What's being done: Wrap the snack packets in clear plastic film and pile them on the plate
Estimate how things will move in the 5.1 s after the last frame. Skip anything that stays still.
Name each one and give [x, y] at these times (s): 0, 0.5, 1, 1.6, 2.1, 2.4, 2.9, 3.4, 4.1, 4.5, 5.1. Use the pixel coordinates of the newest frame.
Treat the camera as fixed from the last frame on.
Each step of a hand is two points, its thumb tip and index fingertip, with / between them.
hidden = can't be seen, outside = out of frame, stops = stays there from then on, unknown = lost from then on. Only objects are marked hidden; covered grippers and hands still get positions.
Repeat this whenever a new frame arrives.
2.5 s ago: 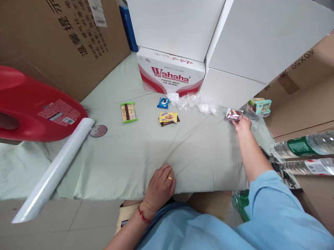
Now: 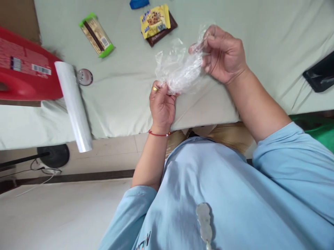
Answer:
clear plastic film sheet: [182, 68] [175, 68] [174, 82] [189, 69] [181, 80] [177, 84] [183, 85] [181, 84] [183, 84] [181, 82] [184, 85]
blue snack packet: [139, 3] [139, 3] [139, 3] [139, 3] [139, 3] [139, 3] [139, 3] [139, 3] [139, 3] [139, 3] outside
left hand: [167, 80]/[163, 89] [151, 80]/[152, 87] [152, 90]/[138, 103] [181, 86]/[175, 90] [159, 84]/[158, 94] [144, 93]/[138, 96] [163, 93]/[164, 84] [158, 92]/[156, 76] [157, 77]/[155, 63] [157, 85]/[151, 66] [156, 84]/[151, 66]
right hand: [202, 31]/[206, 44] [207, 35]/[209, 43] [208, 51]/[210, 55] [186, 113]/[181, 114] [189, 58]/[190, 58] [195, 70]/[189, 69] [194, 66]/[194, 72] [199, 66]/[197, 69] [193, 71]/[185, 60] [201, 60]/[193, 54] outside

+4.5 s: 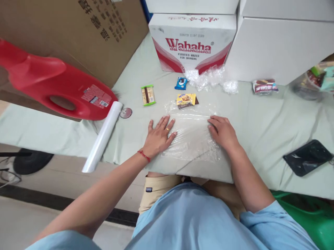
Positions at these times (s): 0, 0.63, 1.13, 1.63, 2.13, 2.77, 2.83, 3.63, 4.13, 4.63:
blue snack packet: [181, 83] [180, 83] [186, 81] [188, 133] [184, 135] stops
yellow snack packet: [186, 99] [186, 99] [186, 99] [186, 99] [186, 99] [191, 123] [191, 131] [191, 127] [187, 128] [186, 126]
left hand: [174, 133]/[175, 120] [175, 132]/[175, 120] [175, 132]/[175, 120] [175, 131]/[175, 120] [175, 132]/[175, 120] [174, 131]/[175, 120] [174, 131]/[175, 120] [174, 131]/[175, 120] [173, 131]/[174, 119] [165, 162]/[168, 144]
right hand: [210, 126]/[205, 120] [181, 87]/[185, 82] [184, 81]/[190, 86] [191, 136]/[190, 124] [189, 109]/[190, 106] [192, 118]/[191, 120] [193, 125]/[191, 128] [196, 133]/[186, 121] [188, 135]/[185, 121] [204, 159]/[199, 157]

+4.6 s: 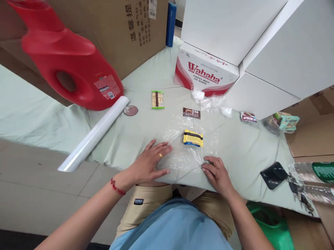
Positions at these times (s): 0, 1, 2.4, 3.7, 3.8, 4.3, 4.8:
clear plastic film sheet: [190, 149] [185, 130] [199, 137] [197, 140] [201, 141] [201, 139] [198, 140]
left hand: [169, 168]/[174, 150] [170, 124]/[171, 122] [187, 145]/[197, 141] [182, 140]/[183, 140] [189, 144]/[193, 144] [194, 152]/[200, 146] [192, 152]/[200, 144]
right hand: [205, 169]/[201, 167] [199, 129]/[198, 126] [200, 121]/[201, 122] [190, 148]/[181, 147] [190, 150]/[182, 147] [219, 137]/[219, 134] [208, 135]/[210, 139]

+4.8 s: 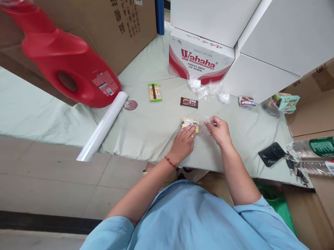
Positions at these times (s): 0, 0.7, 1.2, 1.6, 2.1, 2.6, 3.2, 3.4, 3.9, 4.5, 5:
clear plastic film sheet: [196, 127] [193, 137] [190, 145] [191, 145] [239, 117] [242, 107] stops
blue snack packet: hidden hidden [188, 146] [191, 145] [240, 116] [242, 106] stops
yellow snack packet: [190, 125] [195, 136] [200, 146] [190, 139] hidden hidden hidden hidden hidden hidden hidden
clear plastic film sheet: hidden hidden hidden hidden hidden hidden [214, 90] [220, 92] [242, 113] [208, 134] [190, 137]
small ball of plastic film: [224, 98] [224, 98] [224, 98] [224, 98] [224, 98] [224, 98] [225, 98] [225, 98] [229, 118] [232, 115] [232, 115]
left hand: [191, 139]/[198, 131] [193, 147]/[196, 135] [173, 143]/[178, 140] [193, 148]/[186, 138] [163, 137]/[161, 134] [165, 140]/[167, 136] [165, 139]/[167, 137] [165, 140]/[167, 137] [165, 140]/[168, 139] [183, 139]/[189, 149] [181, 137]/[177, 137]
right hand: [205, 121]/[207, 124] [180, 124]/[179, 122] [197, 140]/[198, 138] [195, 148]/[195, 140] [243, 117]/[245, 117] [246, 106]/[247, 104] [222, 93]/[224, 83] [232, 89]/[229, 88] [252, 116]/[250, 124] [217, 145]/[211, 159] [212, 158]/[196, 163]

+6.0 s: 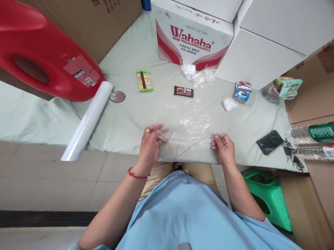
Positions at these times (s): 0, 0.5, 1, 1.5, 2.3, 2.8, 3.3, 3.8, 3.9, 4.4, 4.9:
brown snack bar packet: [184, 92] [184, 92] [184, 92] [184, 92] [184, 92] [184, 92] [190, 83] [185, 125] [184, 126] [192, 122] [153, 79]
clear plastic film sheet: [188, 129] [184, 124] [182, 131] [182, 133] [188, 131] [188, 131] [186, 134] stops
left hand: [160, 131]/[159, 128] [176, 139]/[177, 128] [150, 172]/[160, 170] [173, 136]/[169, 122] [170, 126]/[170, 115] stops
right hand: [215, 135]/[216, 138] [213, 134]/[214, 136] [221, 147]/[220, 142] [192, 128]/[192, 117] [192, 111]/[196, 110] [199, 94]/[198, 93] [192, 82]/[192, 87] [186, 123]/[185, 120] [184, 129]/[181, 121] [196, 125]/[190, 119] [147, 81]/[156, 78]

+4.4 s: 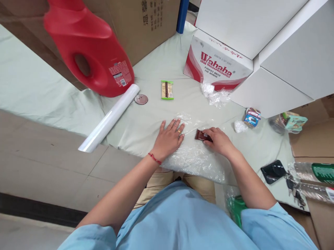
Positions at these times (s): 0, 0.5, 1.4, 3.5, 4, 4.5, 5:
brown snack bar packet: [204, 136] [177, 91] [202, 143] [198, 142] stops
green-edged cracker packet: [167, 90] [167, 90] [192, 141] [209, 145] stops
clear plastic film sheet: [198, 149] [198, 149] [198, 149] [198, 149] [198, 149] [198, 149] [197, 139]
left hand: [184, 135]/[185, 125] [182, 135]/[185, 125] [183, 135]/[185, 126] [172, 136]/[174, 128] [170, 139]/[175, 136] [164, 146]/[173, 144] [170, 150]/[174, 141]
right hand: [206, 140]/[202, 133] [172, 92]/[179, 90] [204, 145]/[194, 136] unknown

